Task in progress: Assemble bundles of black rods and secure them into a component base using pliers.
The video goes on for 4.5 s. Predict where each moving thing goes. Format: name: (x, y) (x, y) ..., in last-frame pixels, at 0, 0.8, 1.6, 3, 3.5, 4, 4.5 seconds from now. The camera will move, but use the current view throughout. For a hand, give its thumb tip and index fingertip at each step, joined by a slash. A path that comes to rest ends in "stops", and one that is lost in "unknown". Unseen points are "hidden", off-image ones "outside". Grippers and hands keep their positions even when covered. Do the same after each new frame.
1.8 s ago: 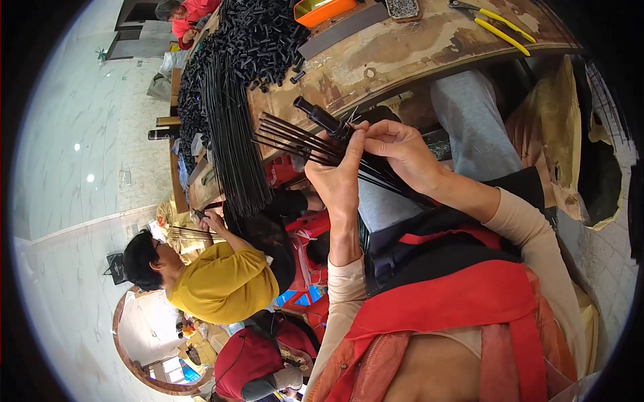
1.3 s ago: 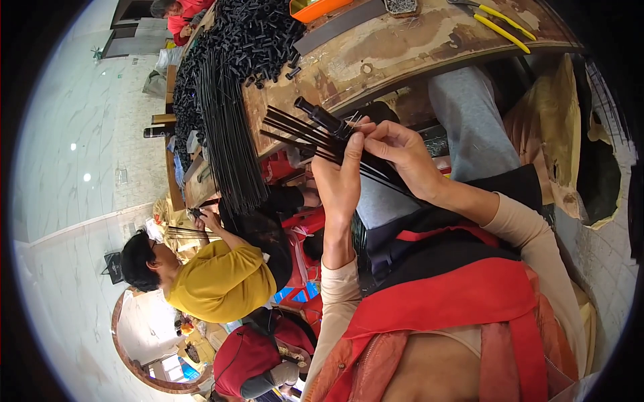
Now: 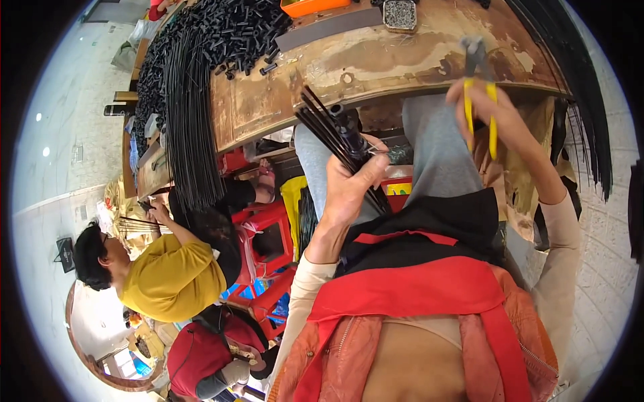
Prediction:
bundle of black rods with plastic base: (350, 157) (351, 169) (339, 172) (344, 163) (348, 165) (349, 159) (341, 163)
yellow-handled pliers: (479, 92) (425, 155) (406, 159) (413, 152) (416, 187) (415, 173) (413, 143)
left hand: (384, 158)/(381, 150) (386, 169)/(389, 142) (367, 176)/(372, 136) (370, 170)/(376, 131) (376, 171)/(369, 165) (374, 157)/(378, 156) (366, 162)/(365, 159)
right hand: (468, 94)/(452, 103) (434, 155)/(413, 126) (410, 151)/(387, 122) (425, 190)/(439, 189) (423, 176)/(437, 198) (411, 186)/(427, 193) (444, 141)/(406, 114)

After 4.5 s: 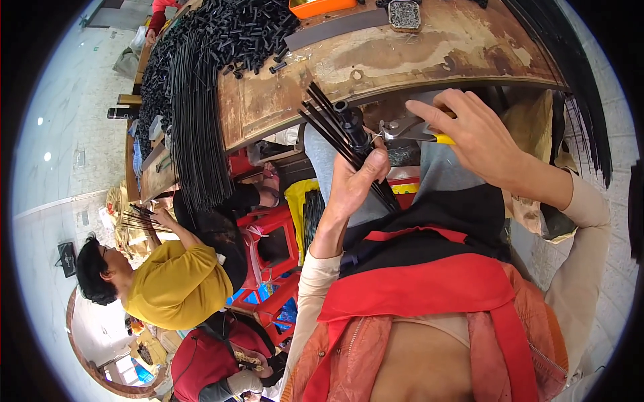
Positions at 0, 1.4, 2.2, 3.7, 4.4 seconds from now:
bundle of black rods with plastic base: (355, 153) (359, 151) (365, 152) (356, 164) (341, 150)
yellow-handled pliers: (425, 131) (427, 139) (441, 161) (426, 160) (432, 110)
left hand: (380, 151)/(378, 149) (387, 149)/(378, 146) (398, 154)/(401, 131) (383, 163)/(389, 144) (358, 137)/(358, 116)
right hand: (451, 131)/(416, 105) (448, 151)/(423, 122) (453, 189)/(442, 157) (438, 168)/(424, 139) (428, 116)/(428, 101)

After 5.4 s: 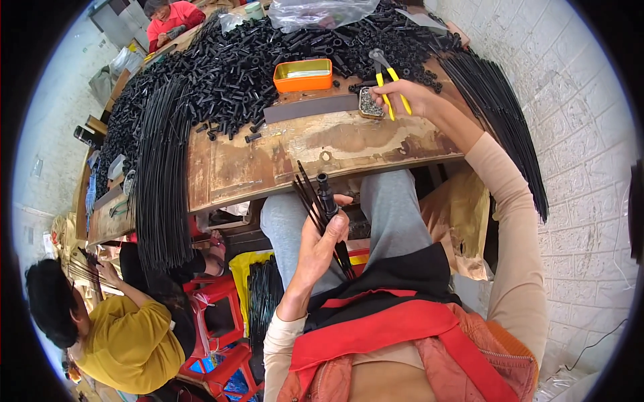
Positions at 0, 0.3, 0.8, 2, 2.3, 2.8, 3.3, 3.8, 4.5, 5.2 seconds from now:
bundle of black rods with plastic base: (326, 219) (319, 228) (342, 236) (334, 237) (338, 236) (340, 241) (335, 240) (336, 225) (301, 229) (359, 233)
yellow-handled pliers: (387, 82) (394, 139) (396, 200) (387, 203) (395, 238) (396, 241) (393, 251) (391, 220) (399, 141) (399, 141)
left hand: (342, 216)/(346, 200) (335, 221)/(341, 202) (340, 236)/(358, 199) (338, 231)/(358, 196) (349, 238)/(367, 222) (339, 234)/(366, 223) (332, 227)/(359, 218) (332, 217)/(359, 213) (166, 236)/(188, 212) (351, 223)/(357, 209)
right hand: (373, 92)/(371, 96) (375, 153)/(367, 153) (366, 217)/(358, 216) (381, 219)/(381, 209) (406, 248)/(405, 240) (402, 249)/(387, 229) (394, 254)/(380, 258) (397, 233)/(381, 210) (413, 245)/(397, 214) (370, 241)/(363, 216)

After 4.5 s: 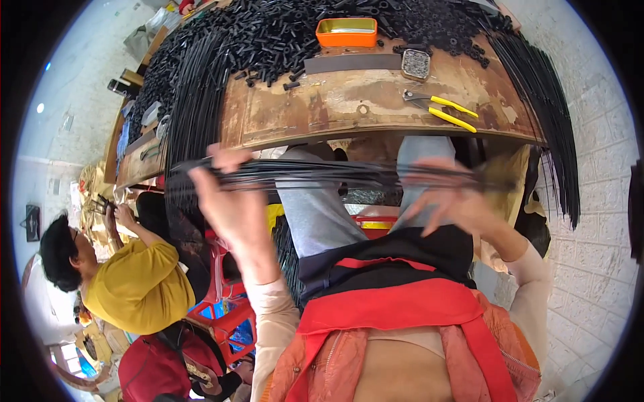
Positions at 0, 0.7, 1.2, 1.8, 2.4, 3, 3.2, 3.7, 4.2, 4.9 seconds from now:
bundle of black rods with plastic base: (327, 175) (388, 193) (400, 206) (396, 205) (403, 172) (406, 178) (420, 187) (407, 204) (408, 199) (419, 201)
small round black plastic cap: hidden hidden hidden hidden hidden hidden (437, 125) (436, 151) (436, 151) (448, 164)
left hand: (191, 170)/(215, 148) (382, 182)/(390, 169) (397, 185)/(394, 176) (386, 183)/(388, 176) (407, 157)/(407, 149) (419, 161)/(418, 151) (437, 172)/(445, 143) (427, 184)/(433, 156) (426, 171)/(430, 154) (428, 174)/(432, 168)
right hand: (441, 214)/(429, 179) (397, 202)/(394, 175) (402, 193)/(410, 180) (402, 196)/(408, 176) (451, 89)/(454, 85) (446, 90)/(441, 87) (445, 128)/(437, 120) (446, 149)/(440, 143) (444, 148)/(439, 143) (452, 181)/(456, 161)

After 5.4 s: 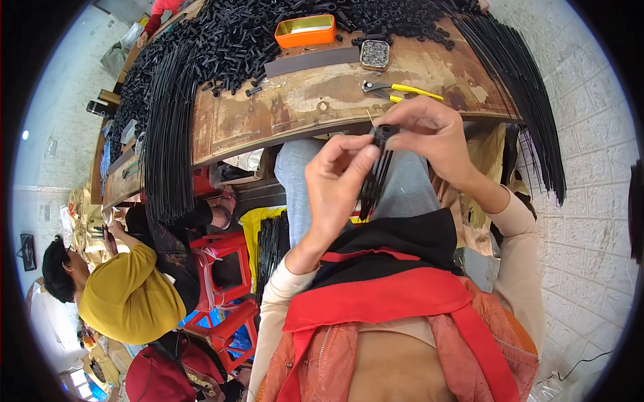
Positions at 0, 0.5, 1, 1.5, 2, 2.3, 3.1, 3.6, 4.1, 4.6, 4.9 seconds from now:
bundle of black rods with plastic base: (374, 181) (333, 177) (329, 174) (327, 183) (315, 169) (314, 168) (325, 209) (330, 223) (329, 215) (324, 200) (324, 206)
yellow-handled pliers: (401, 92) (401, 92) (401, 92) (401, 92) (401, 92) (399, 93) (368, 157) (387, 195) (381, 178) (367, 168) (370, 193)
small round black plastic cap: (383, 133) (301, 126) (306, 115) (292, 125) (290, 126) (289, 131) (307, 176) (322, 192) (317, 176) (304, 169) (304, 176)
left hand: (379, 157)/(374, 147) (323, 143)/(293, 118) (309, 127)/(310, 104) (303, 130)/(298, 110) (298, 127)/(297, 110) (305, 134)/(309, 134) (334, 180)/(336, 145) (351, 208)/(353, 166) (344, 193)/(353, 161) (331, 183)/(339, 156) (331, 193)/(345, 159)
right hand: (391, 151)/(389, 124) (338, 172)/(338, 171) (326, 166)/(329, 166) (317, 170)/(319, 167) (392, 125)/(395, 114) (406, 104)/(408, 82) (382, 156)/(351, 128) (395, 212)/(396, 178) (403, 206)/(395, 174) (395, 181)/(384, 156) (385, 214)/(376, 195)

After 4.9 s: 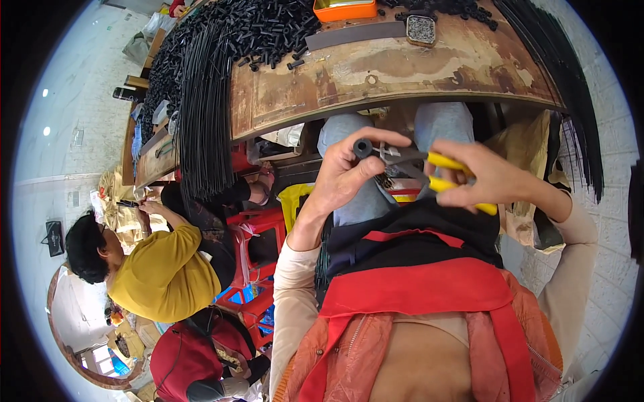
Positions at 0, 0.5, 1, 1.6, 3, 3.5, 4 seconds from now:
bundle of black rods with plastic base: (382, 181) (378, 179) (386, 189) (383, 134) (381, 177) (373, 171) (383, 169)
yellow-handled pliers: (431, 169) (423, 157) (434, 173) (415, 31) (430, 98) (406, 99) (435, 144)
small round black plastic cap: (362, 148) (361, 145) (371, 166) (376, 106) (377, 127) (357, 116) (377, 114)
left hand: (392, 167)/(403, 133) (384, 155)/(378, 145) (385, 168)/(384, 157) (381, 104)/(395, 94) (361, 127)/(395, 102) (338, 112)/(374, 85) (359, 108)/(395, 122)
right hand: (442, 192)/(433, 172) (429, 169)/(436, 178) (433, 184)/(452, 195) (428, 34)/(425, 28) (400, 129)/(396, 131) (407, 116)/(408, 121) (441, 150)/(429, 140)

